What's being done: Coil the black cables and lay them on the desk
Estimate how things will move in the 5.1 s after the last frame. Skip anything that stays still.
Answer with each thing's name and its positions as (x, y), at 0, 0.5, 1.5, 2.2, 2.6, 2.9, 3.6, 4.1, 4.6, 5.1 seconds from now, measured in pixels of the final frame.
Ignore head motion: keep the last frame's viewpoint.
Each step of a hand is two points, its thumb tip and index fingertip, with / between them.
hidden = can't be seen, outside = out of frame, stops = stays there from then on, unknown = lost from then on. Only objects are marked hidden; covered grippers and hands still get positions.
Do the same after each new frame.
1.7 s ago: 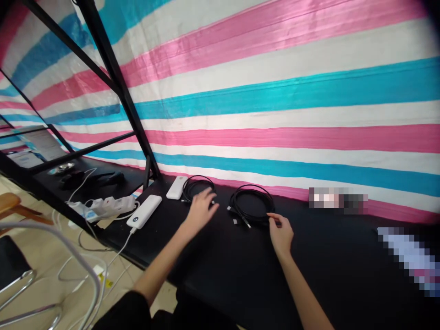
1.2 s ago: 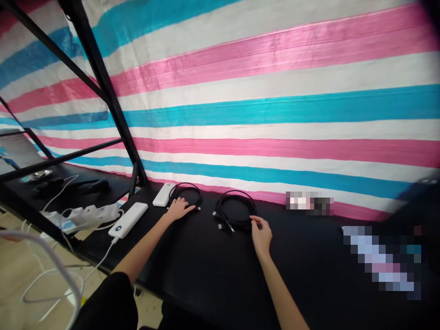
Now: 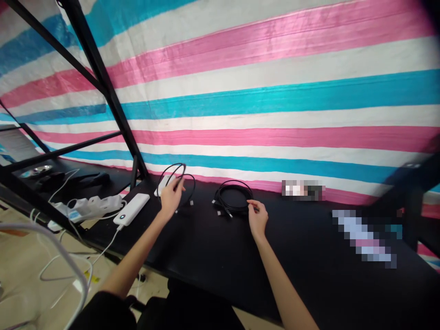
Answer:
black cable: (177, 186) (192, 223) (211, 228) (219, 231) (224, 231) (228, 226) (242, 224) (226, 222) (220, 221) (215, 226)
left hand: (185, 184)/(187, 185) (182, 219)/(173, 211) (199, 224)/(201, 215) (222, 249)/(229, 255) (187, 227)/(184, 249) (164, 213)/(160, 230) (216, 231)/(215, 242) (212, 229)/(213, 229) (199, 219)/(201, 231) (190, 216)/(191, 226)
right hand: (251, 205)/(248, 201) (221, 216)/(218, 212) (224, 257)/(225, 240) (235, 235)/(238, 220) (269, 223)/(267, 216) (322, 232)/(311, 216) (261, 222)/(256, 211) (233, 229)/(223, 223) (245, 226)/(241, 222) (234, 282)/(235, 286)

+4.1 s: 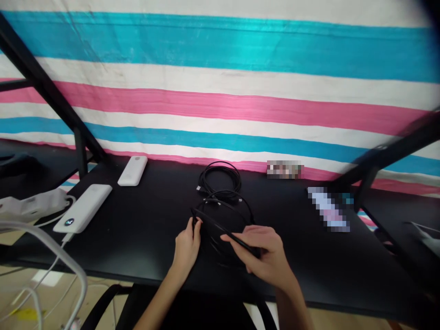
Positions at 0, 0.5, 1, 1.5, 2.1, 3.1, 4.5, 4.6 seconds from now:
black cable: (223, 229) (217, 230) (211, 237) (204, 231) (224, 249) (214, 253) (214, 235) (214, 234)
left hand: (198, 223)/(199, 221) (183, 217)/(186, 230) (171, 216)/(173, 226) (165, 216)/(170, 219) (159, 225)/(160, 224) (159, 229)/(160, 221) (188, 224)/(188, 218) (193, 226)/(188, 214)
right hand: (233, 240)/(220, 233) (245, 229)/(237, 221) (240, 312)/(238, 309) (214, 304)/(199, 290) (295, 240)/(289, 231) (257, 240)/(256, 238) (232, 235)/(232, 220) (223, 240)/(221, 226)

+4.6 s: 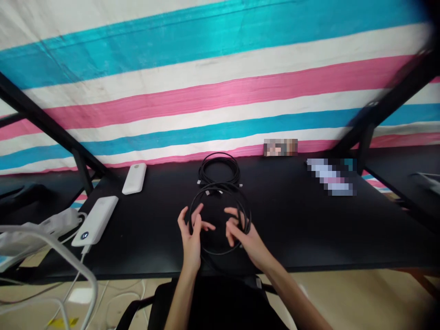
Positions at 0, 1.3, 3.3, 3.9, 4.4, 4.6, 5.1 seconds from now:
black cable: (219, 220) (235, 222) (255, 227) (248, 229) (255, 205) (248, 214) (241, 206)
left hand: (197, 216)/(191, 207) (216, 220)/(209, 212) unknown
right hand: (226, 223)/(224, 212) (253, 202)/(253, 203) (292, 215)/(295, 209) (277, 214)/(282, 211) (284, 207)/(285, 205) (280, 210)/(282, 203) (269, 201)/(263, 193)

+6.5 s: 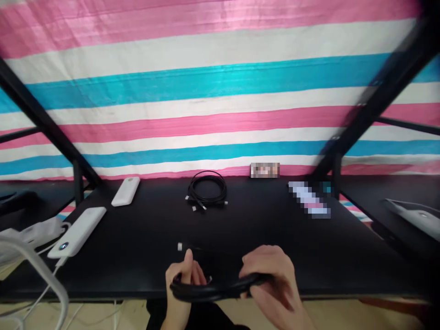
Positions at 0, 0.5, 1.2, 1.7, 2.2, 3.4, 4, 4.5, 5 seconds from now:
black cable: (219, 277) outside (204, 241) (206, 182) (208, 186) stops
left hand: (191, 249)/(197, 285) (188, 278)/(191, 260) (182, 234)/(186, 247) (193, 185)/(192, 193) (193, 191)/(192, 197) (189, 193)/(190, 198) (187, 194)/(188, 199) stops

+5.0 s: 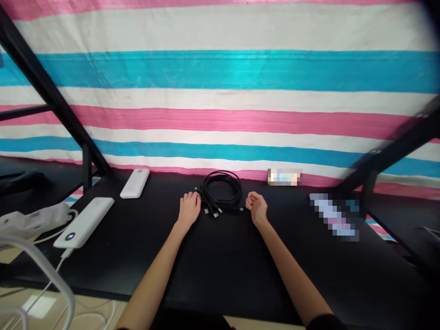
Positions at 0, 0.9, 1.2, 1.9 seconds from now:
left hand: (199, 198)/(200, 199) (199, 198)/(200, 200) (199, 198)/(200, 200) (198, 196)/(196, 190)
right hand: (252, 194)/(252, 199) (258, 190)/(262, 201) stops

